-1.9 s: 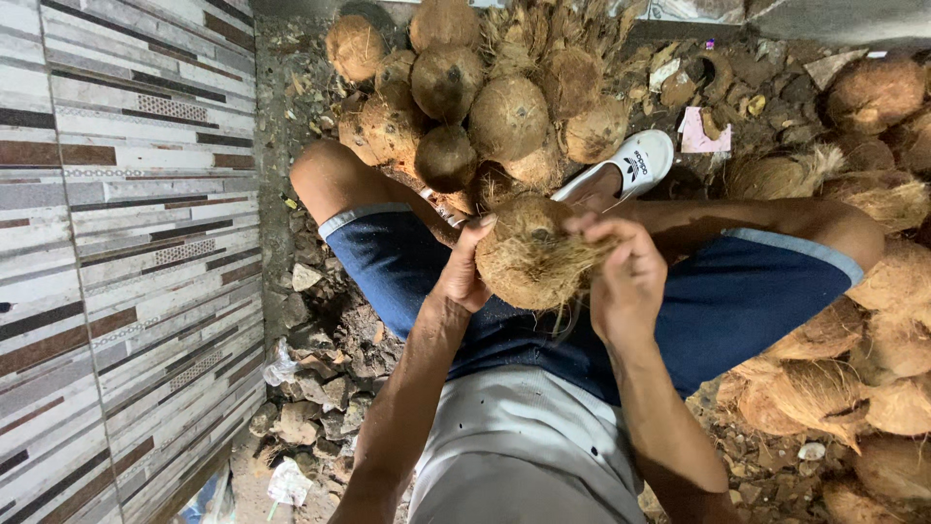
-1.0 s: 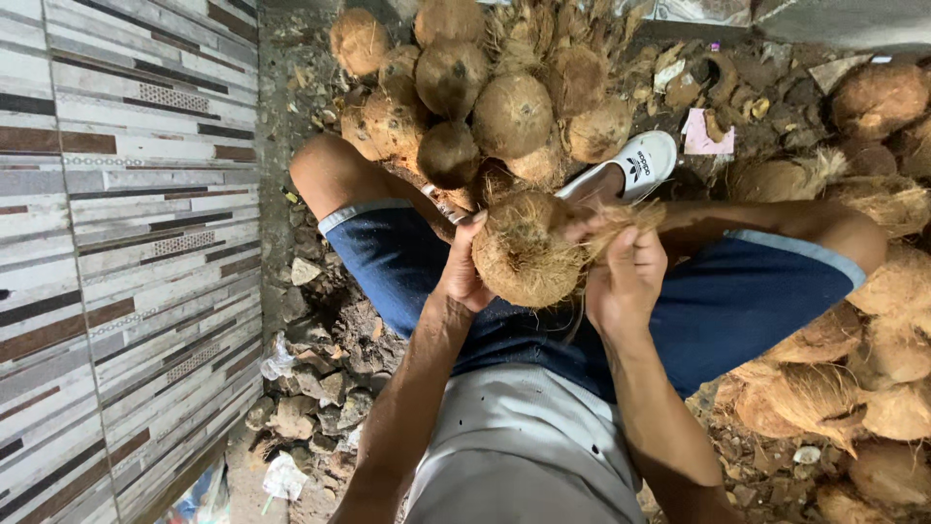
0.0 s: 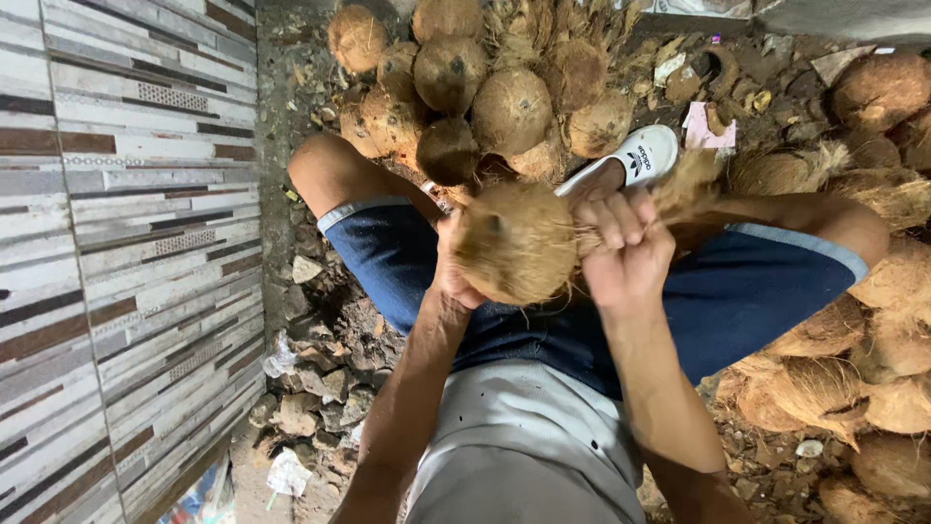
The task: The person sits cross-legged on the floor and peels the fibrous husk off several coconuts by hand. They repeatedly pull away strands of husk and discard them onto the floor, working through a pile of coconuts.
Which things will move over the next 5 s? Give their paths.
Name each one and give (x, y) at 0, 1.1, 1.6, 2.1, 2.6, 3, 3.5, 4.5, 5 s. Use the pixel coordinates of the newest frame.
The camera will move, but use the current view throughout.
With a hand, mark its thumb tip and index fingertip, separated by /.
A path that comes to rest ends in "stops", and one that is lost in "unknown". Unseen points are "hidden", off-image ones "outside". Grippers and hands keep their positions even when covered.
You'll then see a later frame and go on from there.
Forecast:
brown fibrous coconut: (515, 243) (511, 235) (483, 260) (467, 226) (498, 219) (514, 233) (491, 182) (513, 222) (519, 208)
tuft of coconut husk: (676, 189) (680, 170) (658, 135) (606, 148) (580, 104) (566, 50) hidden hidden hidden
left hand: (482, 205)/(513, 215) (462, 221)/(497, 208) (433, 216)/(478, 211) (406, 202)/(450, 199) (446, 195)/(491, 189) (465, 203)/(511, 206) (452, 167)/(484, 157) (478, 214)/(496, 211) (461, 188)/(498, 186)
right hand: (646, 211)/(650, 228) (699, 193)/(671, 176) (678, 135)/(654, 166) (570, 174)/(581, 181) (564, 121)/(573, 134) (546, 42)/(560, 47) (471, 30)/(495, 14) (569, 42)/(556, 34) (510, 259)/(560, 163)

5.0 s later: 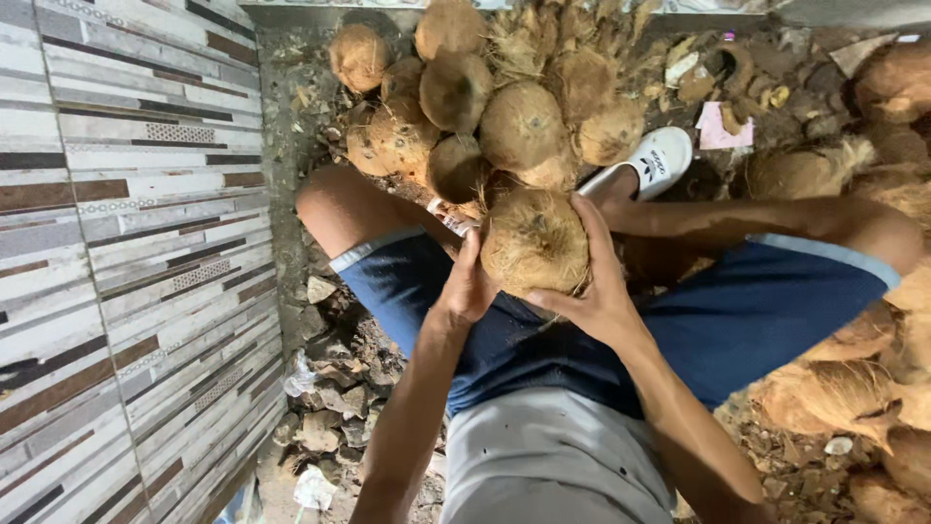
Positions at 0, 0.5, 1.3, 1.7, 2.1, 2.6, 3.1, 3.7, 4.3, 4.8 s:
brown fibrous coconut: (535, 243) (554, 276) (555, 273) (555, 277) (547, 270) (554, 275) (544, 269) (495, 266) (508, 250) (521, 247)
tuft of coconut husk: hidden hidden hidden (588, 280) (599, 280) (606, 278) (708, 254) (787, 194) (585, 182) (558, 131)
left hand: (476, 225)/(512, 215) (520, 241)/(543, 231) (525, 250)/(534, 240) (529, 248)/(540, 244) (518, 243)/(529, 232) (527, 249)/(539, 240) (503, 241)/(523, 235) (451, 251)/(473, 243) (475, 223)/(492, 221) (497, 216)/(508, 218)
right hand: (529, 298)/(577, 200) (584, 344)/(594, 248) (594, 284)/(586, 284) (613, 273)/(603, 284) (621, 298)/(593, 259) (623, 265)/(614, 286) (720, 244)/(698, 248) (773, 184)/(760, 216) (567, 187)/(561, 209) (536, 137)/(549, 133)

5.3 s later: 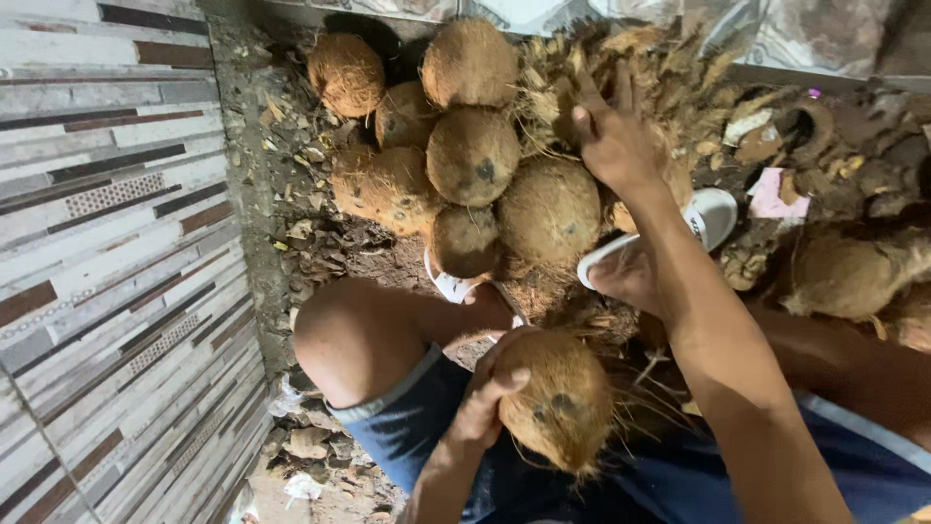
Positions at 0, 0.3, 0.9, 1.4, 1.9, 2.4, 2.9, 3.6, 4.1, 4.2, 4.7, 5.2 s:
brown fibrous coconut: (554, 397) (553, 391) (546, 381) (541, 384) (586, 442) (613, 506) (579, 447) (571, 440) (564, 442) (566, 448) (584, 430) (583, 439)
left hand: (526, 379)/(544, 337) (522, 371)/(540, 333) (512, 363)/(524, 329) (506, 370)/(524, 340) (536, 405)/(548, 349) (545, 514)/(584, 419) (539, 434)/(561, 385) (546, 434)/(559, 384) (535, 431)/(550, 381) (540, 442)/(555, 385) (552, 420)/(568, 379) (558, 426)/(583, 390)
right hand: (573, 110)/(583, 75) (512, 131)/(550, 64) (576, 111)/(563, 24) (601, 218)/(613, 148) outside/(661, 426) outside/(677, 453) outside outside outside outside outside outside

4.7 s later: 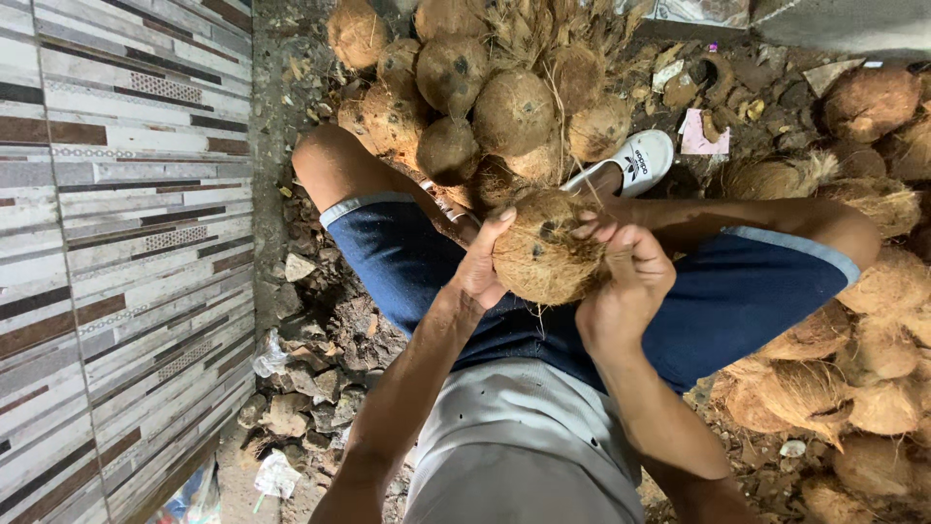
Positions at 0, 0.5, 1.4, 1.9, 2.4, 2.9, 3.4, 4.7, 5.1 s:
brown fibrous coconut: (548, 246) (547, 246) (529, 249) (543, 252) (542, 251) (544, 249) (544, 246) (500, 225) (525, 252)
tuft of coconut husk: hidden hidden hidden (580, 256) (631, 235) (686, 206) (713, 160) (597, 116) (539, 35)
left hand: (519, 219)/(535, 214) (523, 216)/(546, 215) (496, 209)/(519, 198) (522, 224)/(537, 210) (519, 228)/(525, 206) (513, 232)/(515, 209) (488, 225)/(518, 211) (449, 189)/(475, 186) (480, 234)/(509, 236)
right hand: (625, 231)/(601, 254) (586, 248)/(559, 264) (562, 282)/(544, 231) (606, 231)/(575, 251) (670, 213)/(625, 231) (703, 181)/(686, 201) (756, 166)/(715, 168) (588, 125)/(592, 114) (547, 40)/(544, 32)

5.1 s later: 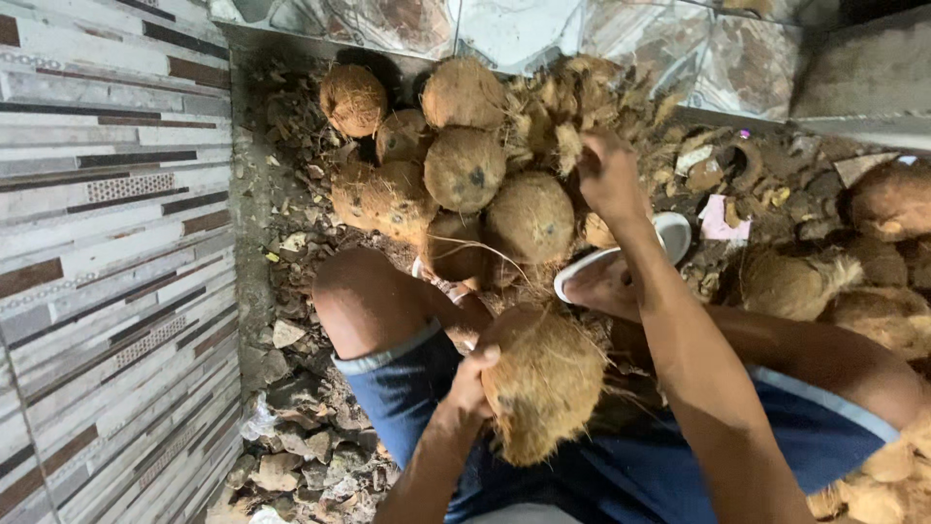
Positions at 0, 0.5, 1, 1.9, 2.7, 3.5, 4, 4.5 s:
brown fibrous coconut: (541, 378) (548, 359) (539, 364) (557, 389) (573, 444) (572, 412) (568, 394) (563, 421)
tuft of coconut husk: (569, 146) (520, 115) hidden hidden hidden hidden hidden hidden
tuft of coconut husk: hidden hidden hidden hidden hidden hidden (636, 488) (629, 512)
left hand: (493, 359)/(522, 351) (509, 344)/(532, 301) (497, 347)/(517, 315) (523, 362)/(548, 342) (558, 426)/(578, 395) (554, 385)/(574, 354) (538, 367)/(562, 345) (546, 401)/(554, 356)
right hand: (578, 153)/(574, 142) (506, 148)/(529, 95) (508, 161)/(524, 96) outside/(617, 466) (620, 485)/(602, 488) outside (684, 475)/(640, 485) outside/(612, 489)

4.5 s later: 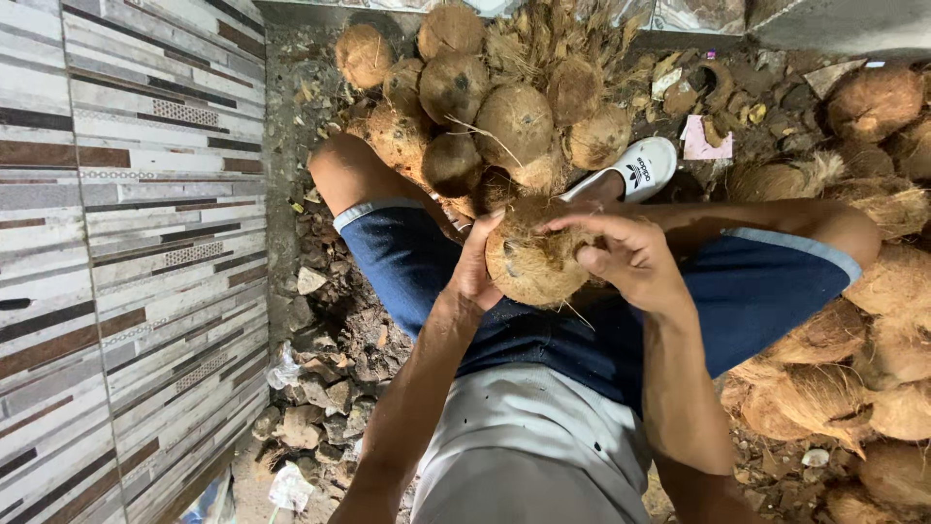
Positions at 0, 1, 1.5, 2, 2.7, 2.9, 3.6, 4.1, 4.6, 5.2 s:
brown fibrous coconut: (538, 250) (541, 244) (546, 247) (520, 236) (531, 235) (535, 223) (536, 194) (530, 194) (538, 239) (594, 241)
tuft of coconut husk: (575, 245) (563, 246) (643, 209) (619, 211) (572, 113) (574, 46) hidden hidden hidden hidden
left hand: (514, 211)/(530, 207) (534, 246)/(500, 215) (533, 247)/(506, 215) (485, 234)/(485, 204) (519, 240)/(517, 206) (512, 221)/(525, 202) (510, 178)/(528, 188) (499, 181)/(513, 183) (498, 227)/(519, 218) (519, 226)/(537, 205)
right hand: (583, 261)/(560, 231) (563, 246)/(560, 235) (656, 209)/(648, 207) (624, 204)/(613, 207) (572, 108)/(570, 112) (568, 42)/(575, 35) (499, 83)/(523, 28) (499, 84)/(517, 19) (595, 152)/(555, 130) (666, 248)/(621, 205)

